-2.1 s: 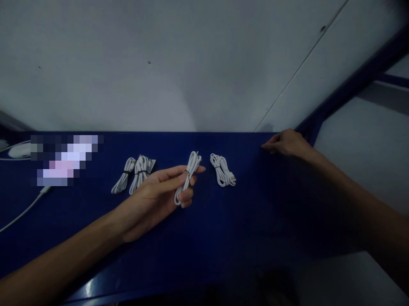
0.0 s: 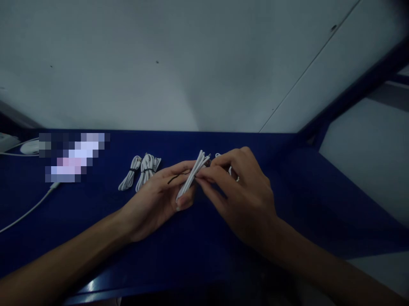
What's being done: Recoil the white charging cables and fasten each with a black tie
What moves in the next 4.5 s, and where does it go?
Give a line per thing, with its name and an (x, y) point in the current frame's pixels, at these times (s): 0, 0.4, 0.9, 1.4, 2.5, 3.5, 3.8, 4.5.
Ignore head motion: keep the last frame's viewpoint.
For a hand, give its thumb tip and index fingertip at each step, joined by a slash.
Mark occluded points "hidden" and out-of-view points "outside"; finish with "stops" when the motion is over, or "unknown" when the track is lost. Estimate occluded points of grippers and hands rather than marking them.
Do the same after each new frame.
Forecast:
coiled white charging cable: (192, 175) (196, 174) (198, 168) (200, 169) (200, 165) (196, 175) (197, 178) (202, 202)
black twist tie: (183, 174) (194, 172) (191, 170) (191, 171) hidden (204, 175) (202, 175) (204, 198)
left hand: (196, 174)/(211, 169) (199, 171)/(206, 189) (200, 169)/(191, 194) (203, 174)/(203, 193) (203, 180)/(204, 194) (204, 178)/(204, 170) (205, 175)/(208, 171) (212, 190)/(220, 197)
right hand: (206, 172)/(201, 183) (208, 176)/(199, 181) (210, 176)/(202, 185) (207, 179)/(199, 186) (200, 173)/(190, 179) (207, 167)/(209, 171) (204, 175)/(202, 171) (214, 212)/(206, 224)

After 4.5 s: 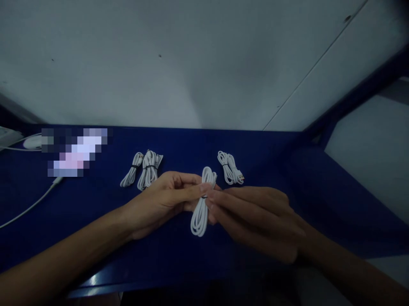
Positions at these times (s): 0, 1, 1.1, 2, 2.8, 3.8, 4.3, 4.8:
coiled white charging cable: (203, 201) (207, 202) (205, 199) (215, 186) (209, 192) (223, 195) (221, 183) (213, 181)
black twist tie: (205, 196) (209, 194) (206, 192) hidden (216, 190) (221, 185) (223, 182) (217, 187)
left hand: (213, 188)/(222, 196) (216, 183)/(228, 196) (212, 181)/(225, 194) (202, 187)/(220, 177) (215, 187)/(223, 182) (210, 194)/(236, 190) (203, 172)/(213, 165) (213, 192)/(218, 187)
right hand: (215, 210)/(207, 222) (224, 197)/(210, 203) (218, 194)/(206, 200) (210, 182)/(212, 181) (229, 195)/(217, 194) (215, 185)/(218, 195) (234, 183)/(229, 190) (223, 183)/(220, 189)

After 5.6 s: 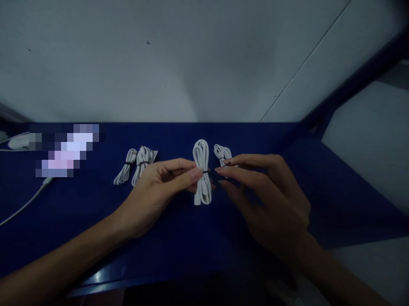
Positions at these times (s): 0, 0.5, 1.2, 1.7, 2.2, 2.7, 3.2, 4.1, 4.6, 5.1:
coiled white charging cable: (203, 173) (209, 183) (209, 173) (206, 171) (209, 177) (209, 180) (209, 185) (212, 194) (206, 181) (206, 183)
black twist tie: (208, 171) (213, 183) (207, 178) (207, 175) (209, 181) (211, 184) (215, 190) (214, 195) (208, 181) (209, 182)
left hand: (205, 174)/(211, 175) (210, 183)/(219, 187) (207, 179)/(215, 170) (209, 176)/(217, 166) (208, 183)/(214, 170) (208, 184)/(214, 173) (213, 193)/(211, 185) (212, 196)/(223, 183) (205, 185)/(210, 169) (205, 184)/(210, 169)
right hand: (229, 178)/(219, 174) (221, 182)/(220, 186) (213, 177)/(216, 178) (213, 172)/(217, 178) (213, 184)/(217, 177) (222, 188)/(211, 193) (226, 187)/(218, 195) (213, 196)/(221, 195) (211, 182)/(216, 184) (224, 187)/(209, 190)

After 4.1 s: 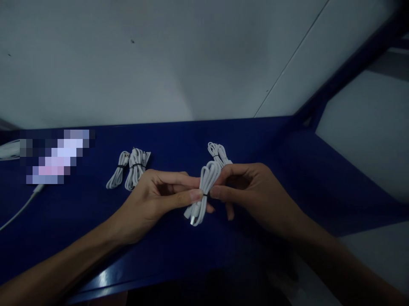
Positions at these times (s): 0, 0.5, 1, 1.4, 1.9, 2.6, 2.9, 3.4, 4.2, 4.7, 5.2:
coiled white charging cable: (204, 194) (198, 181) (199, 183) (198, 182) (202, 186) (205, 195) (201, 192) (203, 191) (202, 182) (201, 185) (200, 184)
black twist tie: (206, 195) (200, 181) (200, 182) (200, 182) (202, 187) (205, 195) (203, 191) (205, 189) (203, 183) (204, 185) (204, 187)
left hand: (204, 195)/(214, 182) (197, 184)/(202, 169) (197, 184)/(202, 168) (198, 185)/(204, 170) (200, 186)/(212, 172) (206, 187)/(227, 188) (206, 184)/(225, 196) (204, 181)/(218, 189) (201, 186)/(201, 179) (202, 188)/(203, 186) (201, 187)/(202, 187)
right hand: (205, 196)/(213, 194) (202, 181)/(208, 183) (216, 186)/(201, 189) (205, 184)/(204, 189) (200, 195)/(203, 170) (199, 200)/(197, 179) (200, 191)/(198, 176) (208, 175)/(200, 174) (211, 182)/(210, 186) (208, 185)/(206, 188) (209, 187)/(211, 204)

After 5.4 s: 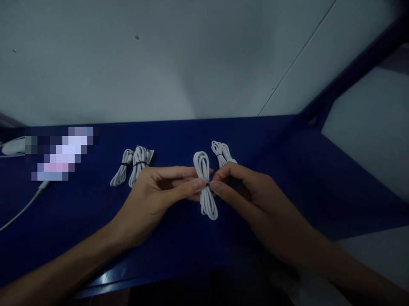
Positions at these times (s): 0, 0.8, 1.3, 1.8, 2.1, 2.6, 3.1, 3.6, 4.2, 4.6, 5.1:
coiled white charging cable: (205, 184) (204, 180) (189, 163) (193, 170) stops
black twist tie: (208, 184) (203, 181) (190, 161) (194, 169) stops
left hand: (202, 185)/(208, 178) (213, 192)/(211, 158) (197, 169)/(193, 157) (200, 180)/(201, 163) (201, 176)/(203, 163) (199, 180)/(198, 167) (198, 177)/(198, 162) (198, 179)/(201, 165) (196, 180)/(200, 165) (196, 180)/(197, 164) (193, 178)/(197, 164)
right hand: (210, 183)/(213, 198) (205, 181)/(203, 175) (193, 158)/(196, 161) (198, 164)/(202, 171) (202, 161)/(204, 171) (203, 162)/(204, 171) (205, 161)/(204, 169) stops

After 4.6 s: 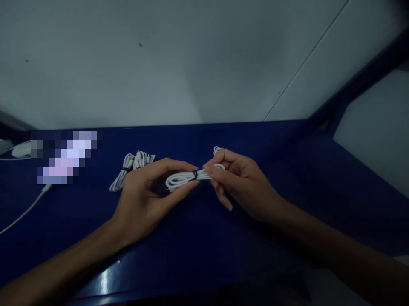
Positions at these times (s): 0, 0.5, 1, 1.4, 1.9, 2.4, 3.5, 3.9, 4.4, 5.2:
left hand: (197, 188)/(198, 171) (194, 186)/(198, 171) (194, 186)/(206, 174) (198, 186)/(202, 173) (194, 177)/(196, 154) (189, 168)/(199, 147) (194, 168)/(200, 145) (201, 173)/(201, 152) (200, 178)/(206, 162) (196, 176)/(199, 167)
right hand: (206, 168)/(208, 174) (206, 169)/(208, 175) (205, 170)/(209, 177) (205, 168)/(214, 185) (203, 175)/(200, 200) (202, 186)/(195, 209) (195, 199)/(208, 200) (193, 199)/(214, 198) (195, 193)/(211, 194) (198, 196)/(204, 187)

